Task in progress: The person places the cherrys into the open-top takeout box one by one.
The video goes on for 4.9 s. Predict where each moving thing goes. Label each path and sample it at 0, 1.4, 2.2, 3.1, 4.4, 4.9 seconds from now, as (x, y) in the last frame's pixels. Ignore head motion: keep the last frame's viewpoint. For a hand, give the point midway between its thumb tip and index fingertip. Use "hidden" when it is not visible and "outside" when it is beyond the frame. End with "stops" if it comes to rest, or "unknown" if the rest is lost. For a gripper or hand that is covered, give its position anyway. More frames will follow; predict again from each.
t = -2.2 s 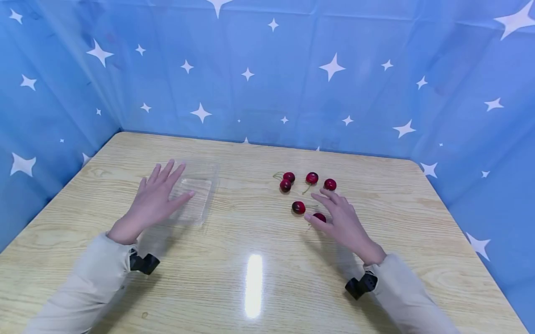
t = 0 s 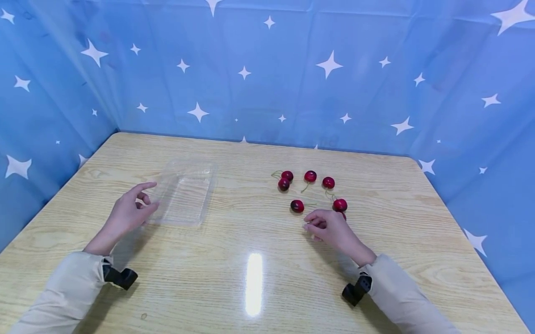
red cherry with stem: hidden hidden (300, 225) (291, 219) (249, 190) (227, 174)
right hand: (312, 226) (308, 224) (306, 219) (296, 213) (254, 180) (233, 165)

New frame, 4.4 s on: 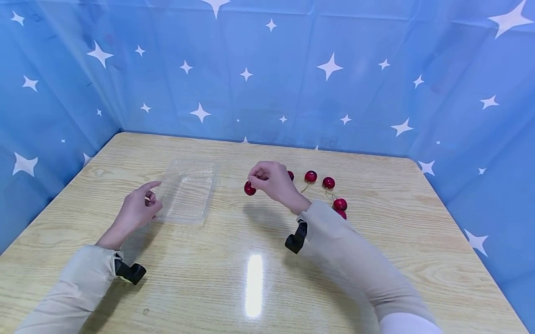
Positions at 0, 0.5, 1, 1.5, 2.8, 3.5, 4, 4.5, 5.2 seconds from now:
red cherry with stem: (250, 188) (229, 173) (212, 164) (206, 168) (191, 178) (191, 183) stops
right hand: (255, 179) (235, 164) (215, 155) (210, 158) (193, 169) (191, 170) (205, 179) (236, 195) (302, 191)

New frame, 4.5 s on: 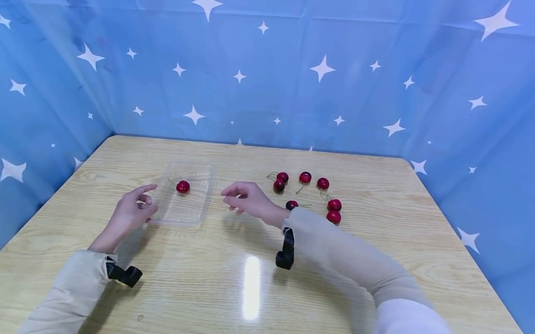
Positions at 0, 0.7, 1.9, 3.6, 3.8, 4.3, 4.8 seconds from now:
red cherry with stem: (292, 206) (292, 206) (292, 207) (283, 225) (282, 225) (280, 218) (272, 218)
right hand: (231, 197) (296, 192) (311, 205) (293, 212) (292, 212) (289, 213) (282, 211)

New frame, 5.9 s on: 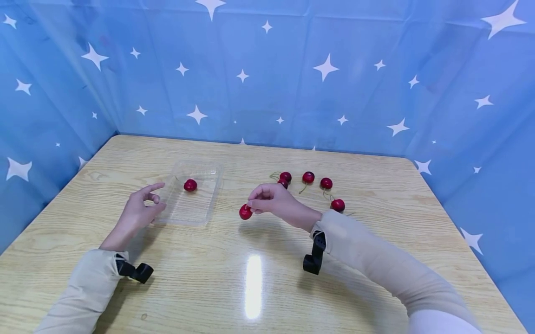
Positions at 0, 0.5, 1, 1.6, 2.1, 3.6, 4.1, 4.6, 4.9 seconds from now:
red cherry with stem: (246, 212) (225, 203) (203, 192) (195, 173) (197, 165) (190, 174) stops
right hand: (256, 203) (236, 193) (212, 181) (201, 161) (202, 153) (194, 164) stops

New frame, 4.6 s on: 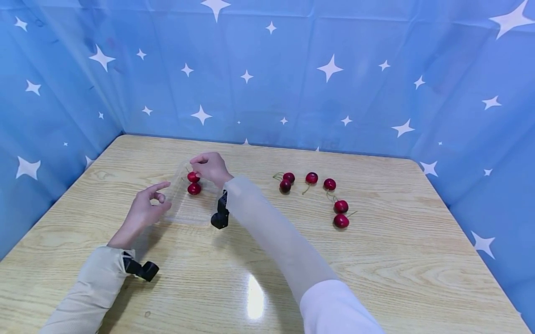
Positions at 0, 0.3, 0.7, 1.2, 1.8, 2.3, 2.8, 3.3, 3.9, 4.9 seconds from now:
red cherry with stem: (193, 176) (195, 177) (204, 179) stops
right hand: (197, 164) (199, 164) (208, 169) (224, 194) (268, 209) (310, 196) (352, 192) (361, 206) (359, 214) (361, 216)

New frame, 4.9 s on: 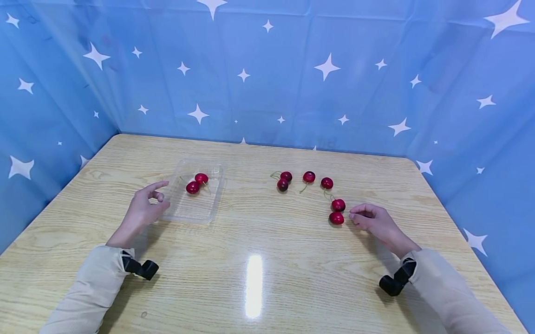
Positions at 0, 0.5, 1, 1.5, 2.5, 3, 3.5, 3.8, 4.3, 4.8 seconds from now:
red cherry with stem: (336, 218) (331, 215) (321, 214) (310, 210) (289, 202) (279, 200) (261, 198) (254, 191) (237, 185) (211, 178)
right hand: (358, 215) (350, 214) (336, 210) (324, 205) (294, 193) (281, 191) (265, 187) (256, 181) (237, 176) (213, 166)

